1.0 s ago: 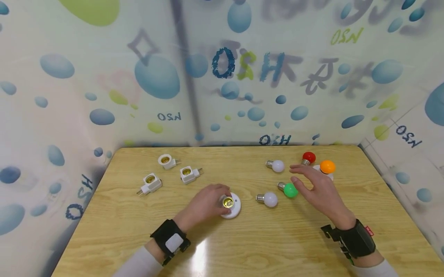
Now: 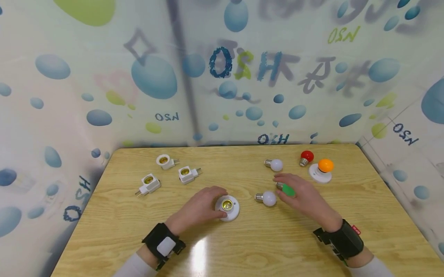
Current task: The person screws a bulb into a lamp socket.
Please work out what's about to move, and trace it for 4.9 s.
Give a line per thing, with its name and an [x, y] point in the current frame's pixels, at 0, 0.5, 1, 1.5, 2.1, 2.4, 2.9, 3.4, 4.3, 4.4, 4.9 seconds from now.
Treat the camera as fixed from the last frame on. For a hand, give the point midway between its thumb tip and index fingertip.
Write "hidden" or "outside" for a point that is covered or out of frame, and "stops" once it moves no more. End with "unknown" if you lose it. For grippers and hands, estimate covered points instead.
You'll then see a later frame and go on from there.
white light bulb: [267, 199] [267, 199] [266, 198] [267, 198] [263, 195] [256, 196] [242, 198] [237, 197] [235, 200] stops
left hand: [224, 205] [217, 199] [214, 199] [214, 201] [221, 205] [221, 206] [221, 209] [226, 206] [230, 205] stops
right hand: [271, 187] [261, 197] [259, 200] [262, 198] [258, 197] [252, 198] [236, 199] [231, 199] [229, 201] stops

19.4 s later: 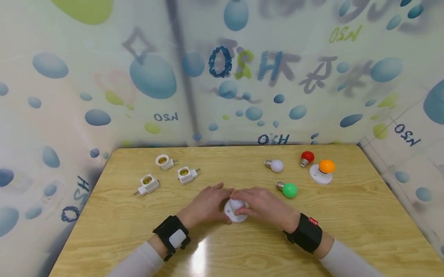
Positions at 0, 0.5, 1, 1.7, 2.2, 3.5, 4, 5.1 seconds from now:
round white lamp socket: [236, 212] [237, 210] [237, 211] [237, 210] [238, 211] [268, 185] [287, 175] [295, 175]
white light bulb: [237, 204] [237, 203] [237, 203] [238, 202] [238, 203] [276, 176] [295, 166] [301, 166]
left hand: [230, 208] [232, 206] [232, 207] [231, 208] [231, 208] [208, 188] [200, 186] [184, 186]
right hand: [230, 207] [231, 204] [232, 205] [231, 204] [232, 206] [272, 178] [291, 167] [295, 167]

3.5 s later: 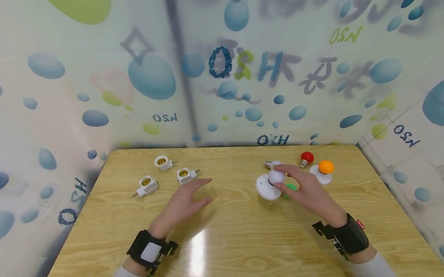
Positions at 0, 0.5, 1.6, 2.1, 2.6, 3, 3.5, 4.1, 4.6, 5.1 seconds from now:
round white lamp socket: [268, 187] [287, 177] [295, 176] stops
white light bulb: [276, 178] [295, 167] [301, 167] stops
square white plug-in socket: [186, 175] [186, 175] [186, 175] [186, 175] [186, 175] [201, 181] [224, 199] [226, 203] stops
left hand: [207, 189] [199, 188] [184, 187] [179, 174] [181, 176] [195, 182] [218, 201] [221, 202] [208, 198] [196, 196]
right hand: [272, 179] [292, 169] [295, 168] [298, 166] [299, 167] [299, 168] [295, 173] [293, 179] [290, 184] [283, 187]

